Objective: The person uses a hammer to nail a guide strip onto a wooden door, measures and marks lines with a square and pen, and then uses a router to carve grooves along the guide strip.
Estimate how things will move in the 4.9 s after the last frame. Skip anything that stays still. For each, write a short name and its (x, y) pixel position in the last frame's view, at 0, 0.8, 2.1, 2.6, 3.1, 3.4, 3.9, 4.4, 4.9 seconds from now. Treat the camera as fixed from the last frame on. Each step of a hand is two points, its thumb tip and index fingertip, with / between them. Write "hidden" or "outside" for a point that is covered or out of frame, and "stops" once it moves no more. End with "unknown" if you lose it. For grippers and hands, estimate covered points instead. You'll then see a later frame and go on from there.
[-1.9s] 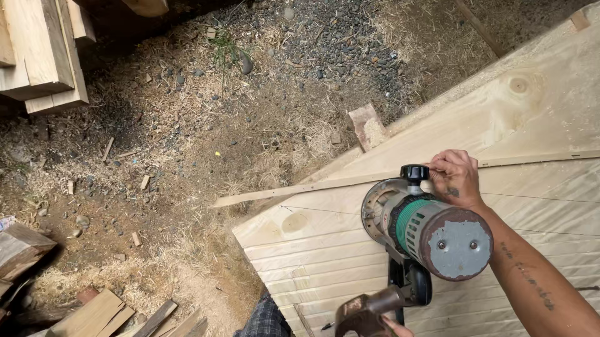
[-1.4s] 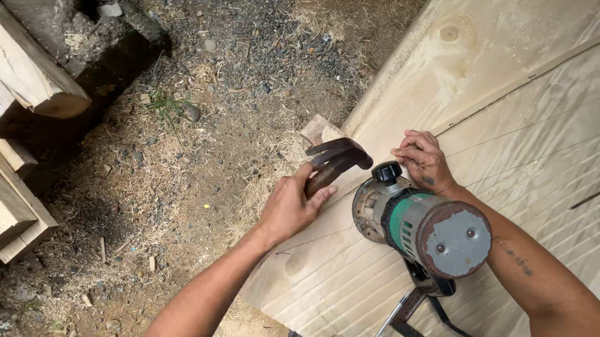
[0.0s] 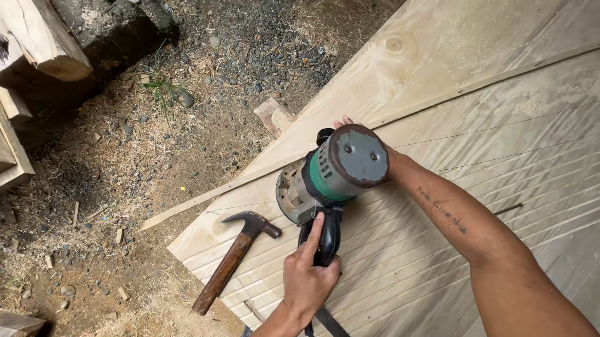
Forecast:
green and grey electric router: (333, 176) (406, 270) (406, 277) (406, 277) (406, 277) (406, 277) (395, 266) (323, 261) (162, 279)
claw hammer with wooden handle: (230, 260) (230, 260) (285, 187) (347, 277) (448, 305) (483, 314) (447, 322) hidden hidden
left hand: (333, 258)/(320, 214) (368, 317)/(388, 305) (295, 192)/(283, 166) (367, 290)/(341, 235) unknown
right hand: (344, 161)/(330, 139) (343, 152)/(327, 134) (343, 151)/(327, 134) (430, 201)/(433, 194) (478, 275)/(486, 276) (469, 286)/(480, 287) (445, 242)/(449, 226) (316, 214)/(315, 209) (154, 241)/(171, 229)

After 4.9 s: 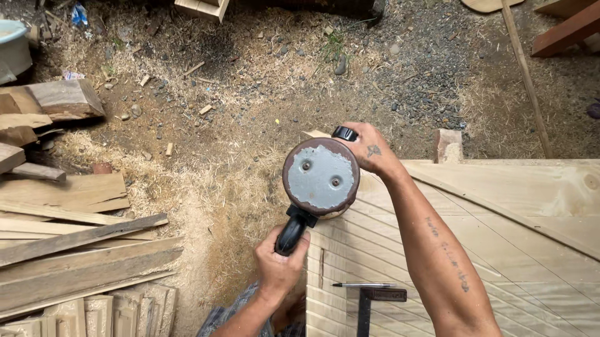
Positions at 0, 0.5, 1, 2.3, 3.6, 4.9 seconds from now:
green and grey electric router: (321, 180) (309, 159) (323, 147) (321, 146) (322, 145) (326, 145)
left hand: (305, 240)/(300, 237) (309, 214)/(304, 213) (309, 196)/(304, 195) (302, 206)/(302, 200) stops
right hand: (332, 149)/(342, 152) (315, 126)/(316, 117) (318, 114)/(330, 112) (319, 115)/(330, 119) (320, 112)/(324, 115) (322, 115)/(329, 117)

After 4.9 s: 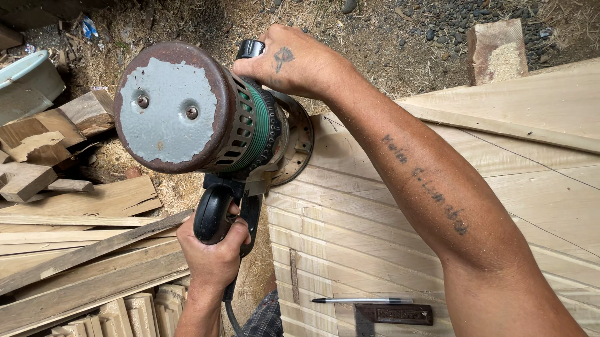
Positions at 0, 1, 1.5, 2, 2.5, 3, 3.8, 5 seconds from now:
green and grey electric router: (211, 122) (221, 123) (227, 121) (230, 122) (241, 121) (241, 125) (275, 130) (296, 139)
left hand: (242, 221)/(240, 213) (248, 222)/(248, 214) (251, 223)/(251, 214) (252, 224)/(252, 216) (258, 225)/(259, 216) (261, 226)/(260, 219) (285, 234)/(286, 226) (301, 240)/(301, 233)
right hand: (239, 72)/(265, 75) (246, 71)/(274, 75) (255, 71)/(282, 72) (261, 72)/(287, 73) (262, 76)/(289, 75) (271, 77)/(297, 75) (297, 86)/(326, 87) (313, 96)/(348, 98)

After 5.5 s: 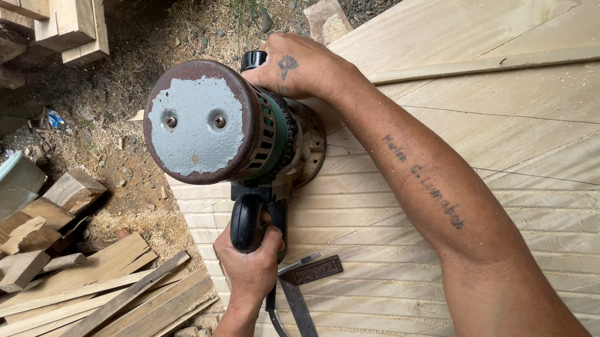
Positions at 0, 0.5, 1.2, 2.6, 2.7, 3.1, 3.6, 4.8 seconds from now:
green and grey electric router: (234, 133) (240, 126) (240, 128) (197, 131) (182, 131) (149, 144) (148, 155) (218, 145)
left hand: (273, 228)/(273, 223) (282, 224)/(279, 217) (288, 224)/(285, 219) (202, 247)/(202, 236) (189, 248)/(188, 235) (177, 243)/(175, 239) (192, 245)/(190, 240) (252, 239)/(250, 234)
right hand: (229, 88)/(270, 82) (244, 81)/(276, 77) (249, 83)/(270, 80) (207, 94)/(197, 65) (197, 101)/(197, 79) (153, 99)/(198, 90) (143, 108)/(191, 97) (218, 97)/(245, 96)

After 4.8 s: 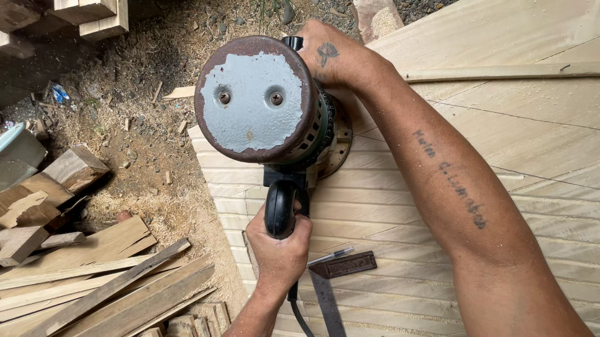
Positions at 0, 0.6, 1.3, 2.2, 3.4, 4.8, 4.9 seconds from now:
green and grey electric router: (274, 114) (334, 118) (374, 146) (245, 122) outside outside outside
left hand: (302, 217)/(300, 211) (342, 220)/(338, 222) (351, 246)/(342, 239) (271, 216)/(268, 213) outside outside outside
right hand: (276, 64)/(301, 69) (337, 61)/(343, 77) (362, 86)/(364, 86) (251, 77)/(281, 78) outside outside outside

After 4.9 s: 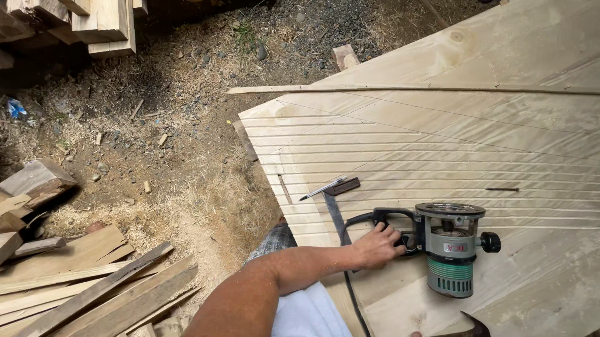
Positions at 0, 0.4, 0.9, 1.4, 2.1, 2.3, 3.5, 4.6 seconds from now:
ballpoint pen: (322, 189) (318, 177) (268, 168) (249, 149) (196, 139) (187, 89) (210, 63) (212, 67)
try square with dark handle: (333, 202) (333, 202) (350, 204) (296, 198) (266, 188) (258, 187) (239, 148) (237, 146)
left hand: (388, 251)/(401, 245) (305, 193)/(299, 187) (271, 169)/(270, 170) (259, 140)/(264, 134) (219, 132)/(222, 136) (213, 85)/(214, 94) (221, 62)/(226, 64) (224, 68)/(229, 69)
right hand: (407, 306)/(419, 318) (385, 283)/(391, 287) (327, 177)/(343, 189) (266, 181)/(280, 180) (267, 184)/(265, 181) (253, 167)/(249, 169) (235, 122)/(234, 137) (232, 122)/(229, 136)

